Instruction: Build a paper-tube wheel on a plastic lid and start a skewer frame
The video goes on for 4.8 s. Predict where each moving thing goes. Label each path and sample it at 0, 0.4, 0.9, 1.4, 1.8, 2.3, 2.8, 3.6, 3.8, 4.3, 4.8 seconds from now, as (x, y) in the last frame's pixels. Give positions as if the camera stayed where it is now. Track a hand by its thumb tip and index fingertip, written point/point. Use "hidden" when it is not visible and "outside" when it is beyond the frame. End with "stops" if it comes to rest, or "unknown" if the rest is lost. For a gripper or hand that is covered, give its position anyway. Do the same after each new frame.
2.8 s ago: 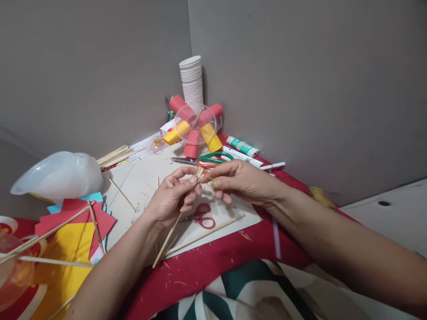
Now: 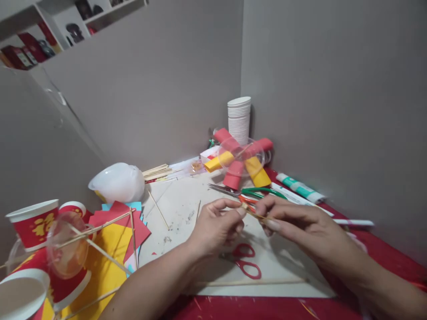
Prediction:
frame of joined wooden sticks: (223, 258) (222, 259) (250, 259) (223, 261) (220, 267) (211, 259) (220, 266) (231, 270) (230, 270) (223, 273) (220, 267)
yellow rubber band: (248, 208) (252, 208) (269, 226) (254, 216) (251, 211) (242, 201) (249, 209) (262, 224) (258, 218) (260, 218) (251, 212)
left hand: (252, 205)/(242, 210) (260, 211)/(249, 215) (277, 234)/(269, 240) (263, 218)/(255, 211) (252, 206)/(248, 208) (242, 201)/(239, 204) (251, 205)/(246, 208) (275, 229)/(266, 232) (271, 223)/(259, 223) (273, 223)/(260, 223) (261, 219)/(251, 214)
right hand: (264, 216)/(272, 236) (261, 207)/(269, 216) (259, 217)/(271, 228) (262, 225)/(252, 221) (257, 218)/(251, 218) (256, 215)/(265, 226) (255, 215)/(253, 218) (254, 214)/(261, 224) (258, 215)/(262, 224) (267, 221)/(259, 221) (253, 224)/(259, 233)

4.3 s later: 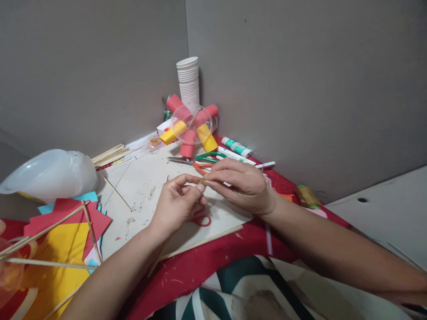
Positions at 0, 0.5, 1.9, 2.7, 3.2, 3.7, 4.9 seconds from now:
frame of joined wooden sticks: (175, 240) (173, 235) (183, 221) (170, 227) (176, 223) (181, 221) (157, 199)
yellow rubber band: (203, 181) (197, 177) (198, 184) (199, 177) (193, 173) (202, 177) (148, 154)
left hand: (212, 183)/(204, 185) (203, 181)/(197, 179) (195, 190)/(198, 187) (206, 180)/(197, 181) (198, 173)/(200, 181) (201, 176)/(208, 189) (152, 158)/(151, 160)
right hand: (208, 182)/(202, 184) (198, 188)/(204, 194) (201, 186)/(202, 190) (203, 182)/(202, 186) (200, 175)/(195, 167) (198, 176)/(198, 179) unknown

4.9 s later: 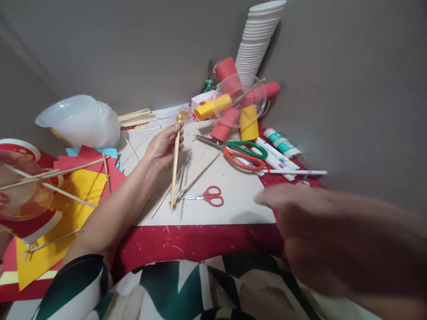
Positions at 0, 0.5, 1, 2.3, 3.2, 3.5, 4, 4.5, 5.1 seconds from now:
frame of joined wooden sticks: (177, 169) (176, 168) (181, 169) (191, 170) (187, 175) (180, 165) (179, 173) (184, 179) (186, 181)
yellow rubber band: (179, 118) (181, 125) (177, 130) hidden hidden hidden hidden hidden hidden
left hand: (182, 124)/(182, 125) (183, 133)/(182, 132) (181, 134)/(176, 135) (183, 139)/(180, 139) (188, 134)/(181, 135) (159, 124)/(154, 124) (161, 138)/(157, 139) (181, 147)/(180, 141) (189, 156)/(185, 158)

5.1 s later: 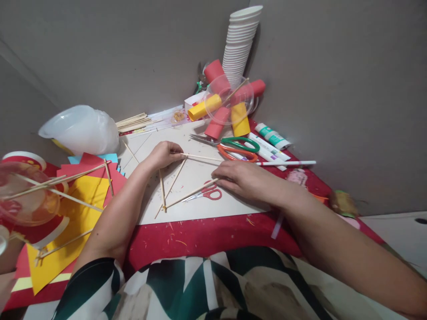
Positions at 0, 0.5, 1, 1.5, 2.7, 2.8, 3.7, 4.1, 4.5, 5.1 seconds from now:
frame of joined wooden sticks: (185, 180) (181, 177) (177, 179) (186, 180) (209, 214) (209, 214) (242, 170) (257, 180) (241, 221) (233, 227)
thin bamboo skewer: (171, 188) (171, 188) (171, 188) (171, 188) (171, 188) (171, 188) (171, 188) (159, 185) (216, 147) (221, 155)
yellow rubber band: hidden hidden hidden hidden hidden hidden (181, 144) (180, 156) (179, 218) (176, 225)
left hand: (186, 156)/(182, 158) (176, 151)/(175, 151) (170, 150)/(169, 150) (185, 161)/(182, 161) (230, 166)/(227, 168) (232, 165)/(224, 171) (181, 163)/(174, 163) (177, 159)/(176, 161) (207, 149)/(208, 150) (214, 157)/(213, 160)
right hand: (215, 180)/(213, 182) (219, 180)/(218, 183) (221, 179)/(219, 182) (217, 174)/(214, 175) (232, 160)/(223, 148) (235, 159)/(228, 151) (306, 113)/(302, 116) (302, 110)/(302, 117) (234, 147)/(232, 149) (224, 161)/(218, 151)

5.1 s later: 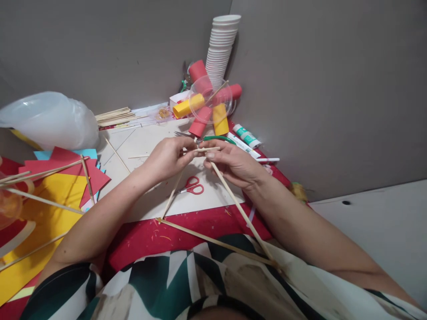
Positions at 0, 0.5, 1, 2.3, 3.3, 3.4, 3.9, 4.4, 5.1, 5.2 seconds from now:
frame of joined wooden sticks: (213, 218) (214, 214) (212, 224) (254, 222) (198, 216) (196, 216) (189, 209) (185, 209) stops
thin bamboo skewer: (204, 150) (200, 145) (191, 140) (226, 88) (192, 129) (190, 130) (186, 134) (186, 136) (188, 143) (186, 143)
yellow rubber band: (160, 220) (159, 227) (156, 223) hidden (142, 221) (141, 221) (139, 221) (136, 219) (130, 222) (130, 222)
left hand: (196, 154)/(196, 157) (188, 146)/(176, 156) (167, 144)/(160, 148) (269, 203)/(263, 208) (153, 140)/(151, 134) (153, 136)/(151, 134) (147, 132)/(147, 139) (147, 138)/(150, 138) (152, 141)/(153, 144) (151, 142)/(152, 144)
right hand: (205, 156)/(201, 147) (225, 139)/(229, 138) (235, 134)/(240, 133) (277, 113)/(283, 118) (231, 134)/(238, 134) (229, 135)/(235, 134) (224, 134)/(227, 135) (229, 129)/(219, 132) (216, 140)/(216, 133) (215, 142)/(215, 134)

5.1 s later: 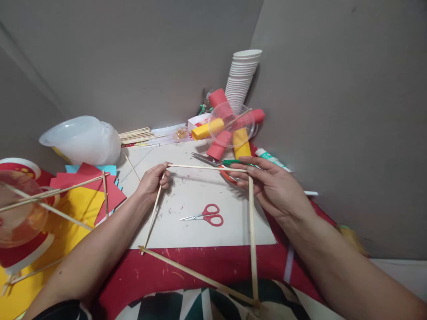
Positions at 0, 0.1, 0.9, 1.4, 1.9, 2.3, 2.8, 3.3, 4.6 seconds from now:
frame of joined wooden sticks: (204, 244) (202, 244) (207, 246) (201, 244) (202, 247) (201, 239) (183, 218) (179, 219) (176, 221)
thin bamboo skewer: (208, 168) (207, 168) (205, 172) (206, 170) (207, 172) (200, 172) (196, 175) (201, 180) (199, 178)
yellow rubber band: (143, 249) (142, 249) (145, 253) (145, 251) (145, 252) (154, 243) (160, 243) (150, 248) (141, 250)
left hand: (171, 163)/(171, 165) (170, 163)/(170, 165) (166, 167)/(171, 172) (171, 168)/(174, 172) (170, 168)/(174, 173) (170, 167)/(172, 173) (170, 167)/(174, 170) (172, 168)/(174, 175) (175, 168)/(174, 174)
right hand: (241, 167)/(240, 160) (239, 169)/(239, 160) (238, 172)/(240, 163) (243, 168)/(239, 161) (241, 171)/(236, 161) (232, 177)/(225, 172) (216, 171)/(220, 166) (167, 142)/(170, 135) (175, 157)/(180, 159)

